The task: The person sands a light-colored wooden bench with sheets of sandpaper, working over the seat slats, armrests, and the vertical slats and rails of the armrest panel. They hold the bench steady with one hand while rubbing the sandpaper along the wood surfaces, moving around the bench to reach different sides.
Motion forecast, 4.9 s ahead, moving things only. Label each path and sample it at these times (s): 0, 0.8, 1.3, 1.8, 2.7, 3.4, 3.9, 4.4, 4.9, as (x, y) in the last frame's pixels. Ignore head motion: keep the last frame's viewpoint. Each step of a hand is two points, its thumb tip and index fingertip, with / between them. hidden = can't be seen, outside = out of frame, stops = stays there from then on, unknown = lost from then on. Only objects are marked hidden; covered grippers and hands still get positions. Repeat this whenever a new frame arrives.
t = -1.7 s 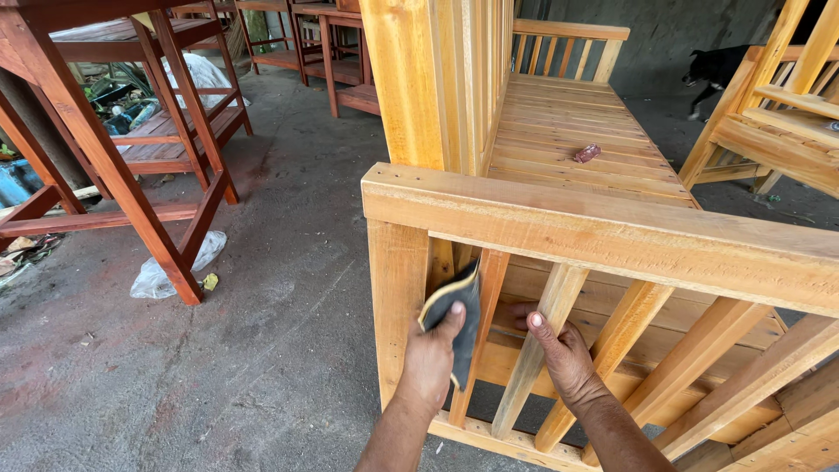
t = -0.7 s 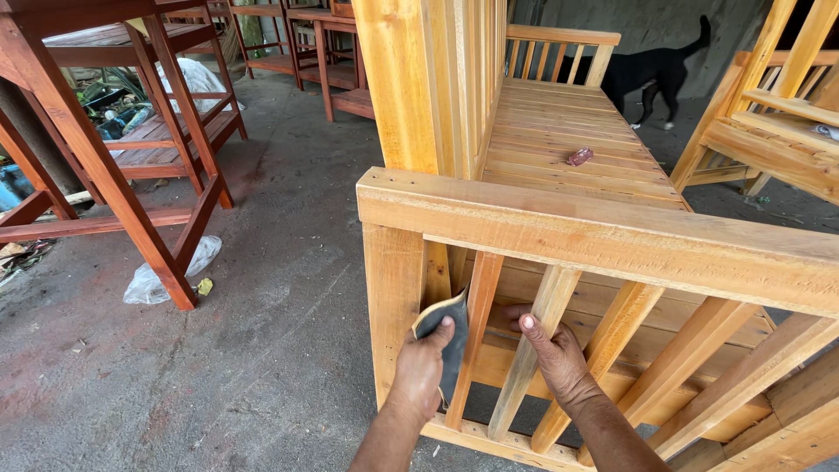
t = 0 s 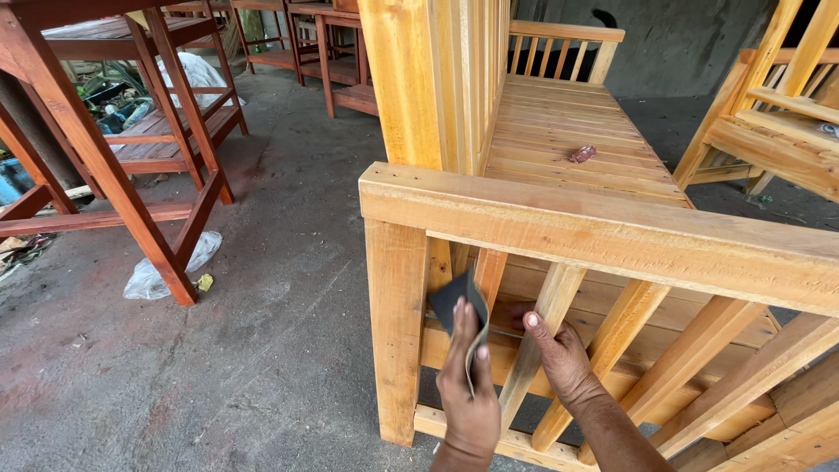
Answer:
folded dark gray sandpaper sheet: (463, 309) (520, 322) (522, 301) (536, 291) (523, 307) (531, 286) (519, 302) (506, 324) (509, 312)
left hand: (474, 341)/(464, 305) (529, 367)/(518, 318) (537, 325)/(530, 290) (538, 315)/(543, 295) (550, 328)/(533, 292) (537, 312)/(549, 314) (522, 304)/(510, 316) (516, 307)/(508, 312) (524, 301)/(514, 305)
right hand: (530, 313)/(515, 313) (548, 313)/(521, 312) (554, 309)/(519, 315) (588, 304)/(544, 289) (579, 301)/(535, 301) (570, 299)/(534, 292) (572, 298)/(540, 292) (574, 295)/(555, 287) (575, 296)/(562, 277)

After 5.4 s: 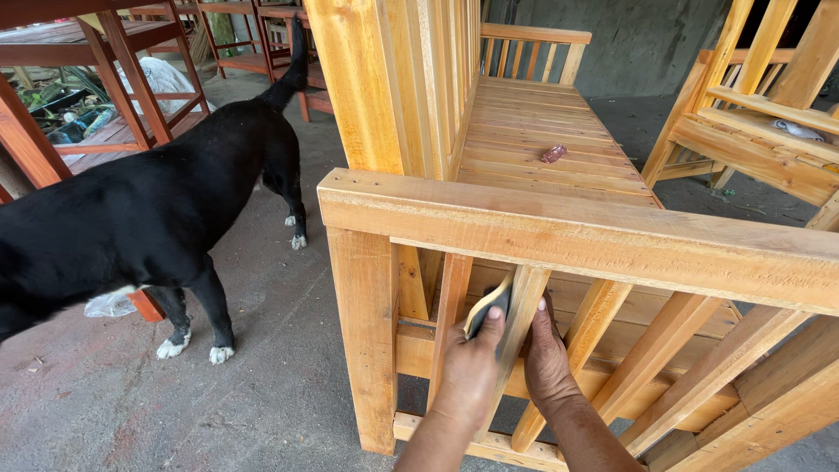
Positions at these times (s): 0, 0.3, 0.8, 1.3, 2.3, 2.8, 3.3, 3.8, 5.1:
folded dark gray sandpaper sheet: (489, 308) (488, 337) (503, 333) (505, 346) (486, 319) (487, 328) (485, 326) (484, 330) (496, 325)
left hand: (499, 318)/(497, 327) (517, 355)/(502, 321) (528, 386)/(504, 345) (528, 400)/(513, 357) (497, 366)/(488, 318) (490, 354)/(488, 323) (488, 353)/(486, 331) (474, 358)/(473, 329) (496, 379)/(474, 320)
right hand: (547, 296)/(529, 286) (549, 294)/(521, 293) (551, 295)/(514, 299) (552, 298)/(517, 300) (548, 297)/(509, 296) stops

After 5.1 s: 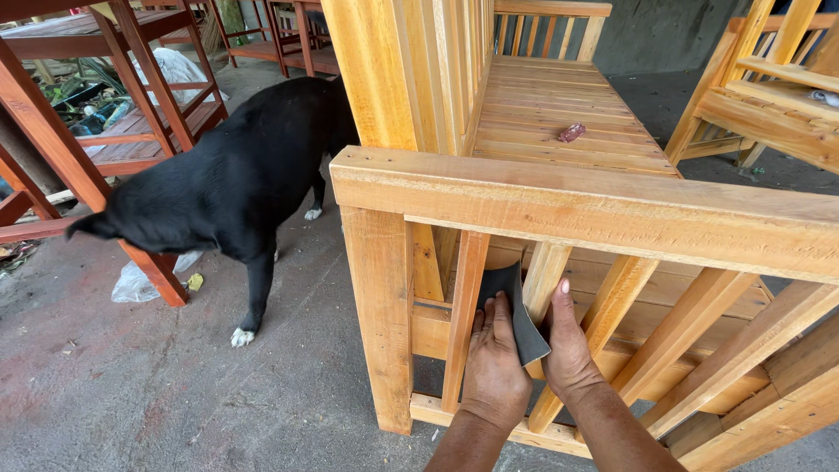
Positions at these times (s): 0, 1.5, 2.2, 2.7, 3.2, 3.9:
folded dark gray sandpaper sheet: (513, 307) (519, 338) (521, 364) (466, 425) (472, 393) (479, 383)
left hand: (513, 361)/(490, 302) (532, 376)/(512, 323) (540, 382)/(515, 343) (478, 399)/(472, 401) (477, 377)/(479, 382) (482, 378)/(493, 374)
right hand: (569, 280)/(527, 274) (567, 274)/(528, 264) (569, 274)/(529, 260) (568, 275)/(528, 262) (569, 274)/(516, 267) (570, 275)/(509, 270)

